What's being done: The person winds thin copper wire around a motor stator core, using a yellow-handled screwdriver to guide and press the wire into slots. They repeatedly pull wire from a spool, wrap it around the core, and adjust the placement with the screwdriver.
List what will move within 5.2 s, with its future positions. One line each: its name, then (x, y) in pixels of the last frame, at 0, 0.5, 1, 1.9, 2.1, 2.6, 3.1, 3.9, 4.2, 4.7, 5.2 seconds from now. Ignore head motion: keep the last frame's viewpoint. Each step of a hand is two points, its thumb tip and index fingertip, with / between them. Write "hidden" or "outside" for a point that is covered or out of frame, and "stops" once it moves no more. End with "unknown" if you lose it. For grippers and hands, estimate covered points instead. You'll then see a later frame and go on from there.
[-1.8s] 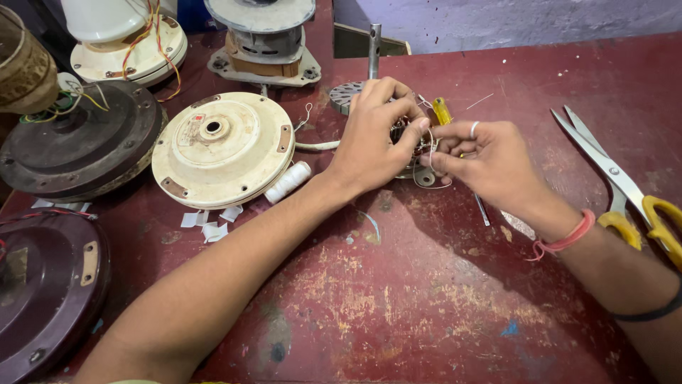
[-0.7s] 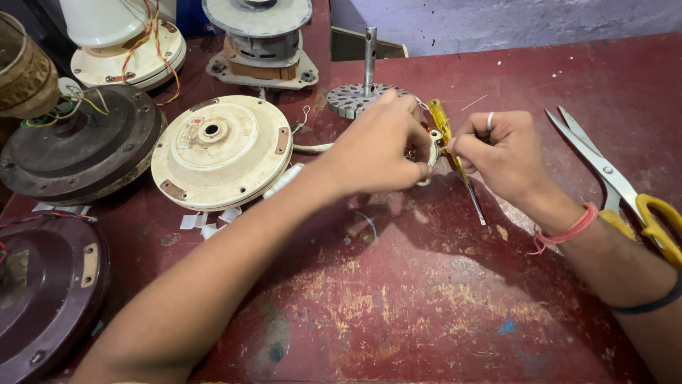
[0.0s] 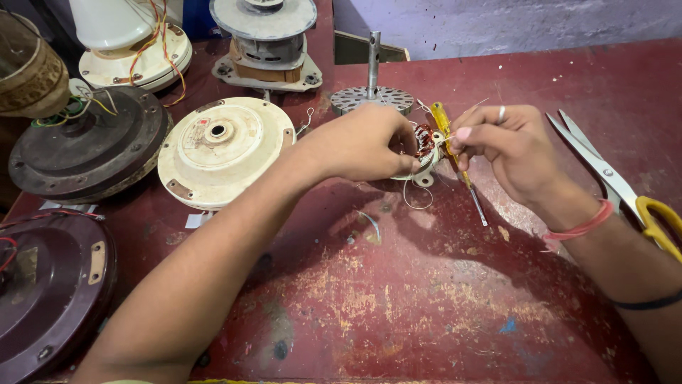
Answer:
white binding thread with wire needle: (432, 160) (428, 166) (451, 162) (417, 173) stops
left hand: (408, 166)/(407, 155) (428, 160)/(426, 156) (442, 195)/(438, 197) (392, 139)/(409, 137) (406, 149)/(422, 136) (404, 153)/(413, 153) (403, 143)/(412, 151) (410, 139)/(416, 153) (411, 140)/(406, 162) stops
right hand: (466, 134)/(460, 141) (454, 139)/(444, 149) (473, 113)/(456, 118) (449, 167)/(447, 168) (445, 170)/(446, 171) (439, 157)/(435, 152) (437, 159)/(431, 149) (450, 162)/(439, 154) (452, 162)/(439, 155) (449, 162)/(438, 154) (443, 165)/(437, 159)

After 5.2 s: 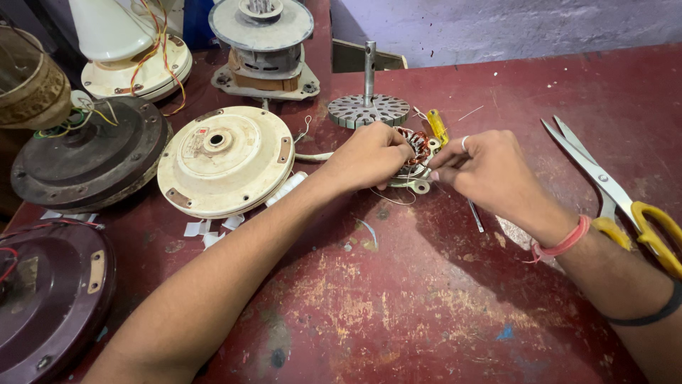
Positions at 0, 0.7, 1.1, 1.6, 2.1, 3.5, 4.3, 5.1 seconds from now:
white binding thread with wire needle: (418, 177) (413, 176) (413, 174) (413, 172) (402, 184) (417, 174) (416, 175) (407, 180)
left hand: (406, 149)/(404, 167) (415, 146)/(410, 148) (411, 146)/(406, 149) (406, 130)/(399, 131) (406, 121)/(398, 127) (410, 139)/(410, 135) (409, 146)/(412, 138) (407, 150)/(412, 145)
right hand: (439, 170)/(433, 164) (430, 166)/(426, 157) (429, 168)/(426, 158) (429, 165)/(428, 152) (437, 163)/(431, 146) (453, 160)/(451, 159) (441, 162)/(448, 169) (431, 166)/(437, 173)

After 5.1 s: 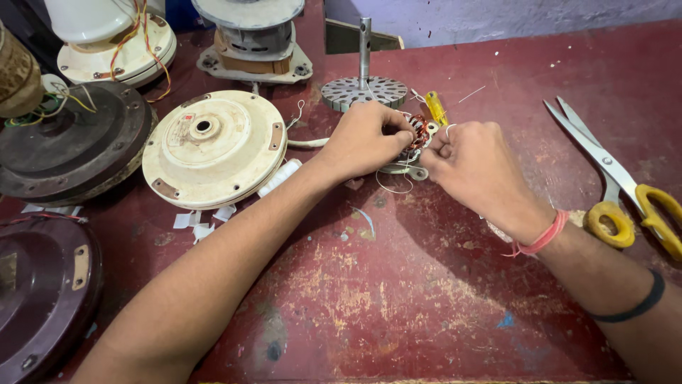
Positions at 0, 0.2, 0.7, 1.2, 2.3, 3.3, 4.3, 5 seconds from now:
white binding thread with wire needle: (405, 167) (408, 167) (409, 163) (410, 163) (437, 132) (464, 130) (491, 164) (441, 151)
copper-wound motor stator: (408, 142) (408, 140) (407, 141) (409, 141) (406, 146) (424, 140) (421, 139) (415, 140)
left hand: (404, 136)/(410, 131) (405, 136)/(409, 132) (403, 133)/(410, 130) (405, 130)/(407, 128) (404, 111)/(398, 116) (411, 153)/(405, 144) (405, 145)/(401, 137) (415, 143)/(400, 140)
right hand: (430, 152)/(436, 160) (426, 157)/(426, 159) (426, 148)/(426, 157) (425, 154)/(427, 158) (457, 138)/(430, 136) (503, 77)/(497, 85) (552, 98)/(542, 112) (449, 134)/(446, 141)

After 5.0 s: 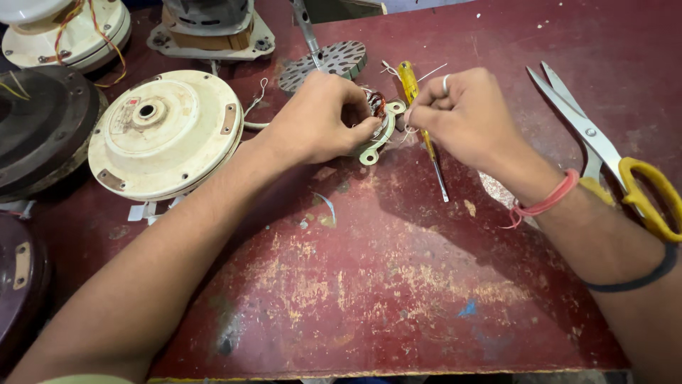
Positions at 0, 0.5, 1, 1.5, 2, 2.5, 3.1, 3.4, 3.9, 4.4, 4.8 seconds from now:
white binding thread with wire needle: (406, 132) (400, 136) (388, 136) (379, 139) (388, 98) (379, 84) (396, 97) (393, 101) (396, 112) (391, 109) (398, 116)
copper-wound motor stator: (364, 121) (356, 114) (337, 119) (336, 122) (320, 125) stops
left hand: (375, 123)/(362, 121) (361, 99)/(357, 100) (363, 112)/(364, 107) (363, 115)/(366, 110) (372, 86)/(377, 84) (364, 45)/(376, 58) (395, 94)/(390, 106) (388, 95)/(383, 108) (384, 120)/(384, 114) (373, 118)/(377, 110) (378, 130)/(381, 121)
right hand: (414, 113)/(412, 120) (412, 128)/(407, 128) (400, 128)/(399, 121) (394, 131)/(392, 120) (402, 94)/(408, 88) (403, 102)/(399, 92) (406, 94)/(405, 79) (405, 95)/(405, 76) (402, 110)/(407, 109) (403, 116)/(403, 101) (404, 114)/(413, 118)

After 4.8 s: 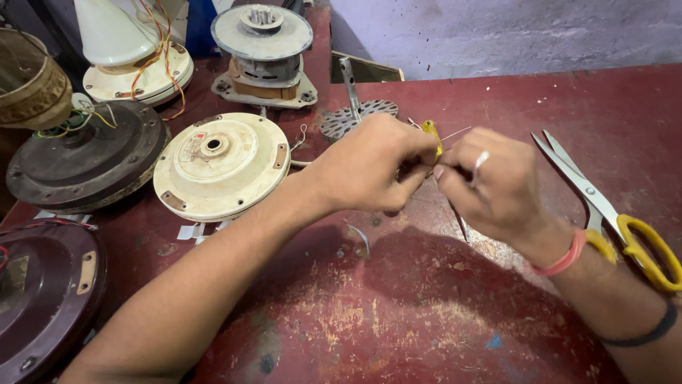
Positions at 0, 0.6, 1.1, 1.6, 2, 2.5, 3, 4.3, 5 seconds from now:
white binding thread with wire needle: (436, 163) (425, 159) (432, 167) (433, 168) (434, 163) (438, 138) (435, 151) (433, 144) (466, 142)
left hand: (418, 174)/(422, 167) (410, 167)/(417, 161) (405, 179)/(414, 171) (420, 175)/(422, 169) (427, 157)/(421, 164) (436, 138)/(437, 147) (430, 149)/(421, 159) (429, 146)/(418, 158) (438, 164)/(436, 173)
right hand: (439, 161)/(447, 165) (429, 167)/(433, 156) (442, 167)/(435, 170) (445, 163)/(446, 168) (458, 144)/(453, 146) (465, 132)/(454, 127) (444, 143)/(442, 143) (442, 140)/(437, 140) (521, 96)/(516, 102)

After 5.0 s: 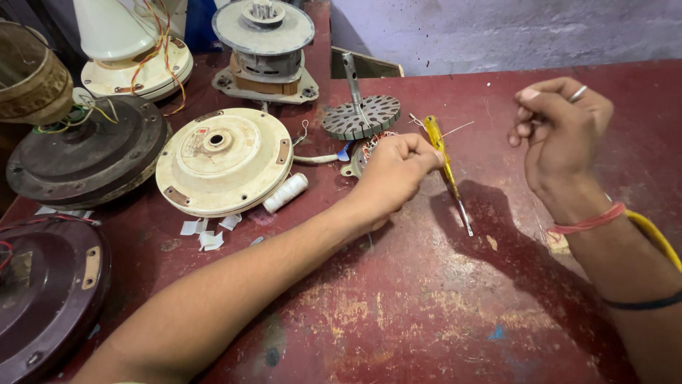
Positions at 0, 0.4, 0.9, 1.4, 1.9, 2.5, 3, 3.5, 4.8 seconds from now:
white binding thread with wire needle: (469, 137) (430, 144) (439, 146) (472, 127) (495, 129) (425, 208) (422, 191) (436, 187) (409, 185)
copper-wound motor stator: (377, 156) (377, 156) (377, 156) (377, 156) (377, 156) (377, 156) (377, 156) (407, 163) (406, 159)
left hand: (441, 158)/(439, 167) (431, 143)/(429, 156) (436, 146)/(435, 159) (455, 135)/(456, 145) (449, 172)/(450, 177) (462, 307)/(457, 265) (472, 310)/(453, 286) (398, 174)/(409, 162) (399, 168)/(397, 163)
right hand: (524, 91)/(519, 96) (443, 143)/(433, 143) (450, 140)/(449, 140) (498, 104)/(499, 109) (573, 89)/(570, 90) (455, 149)/(450, 149) (421, 189)/(424, 194) (454, 141)/(447, 158) (400, 226)/(410, 231)

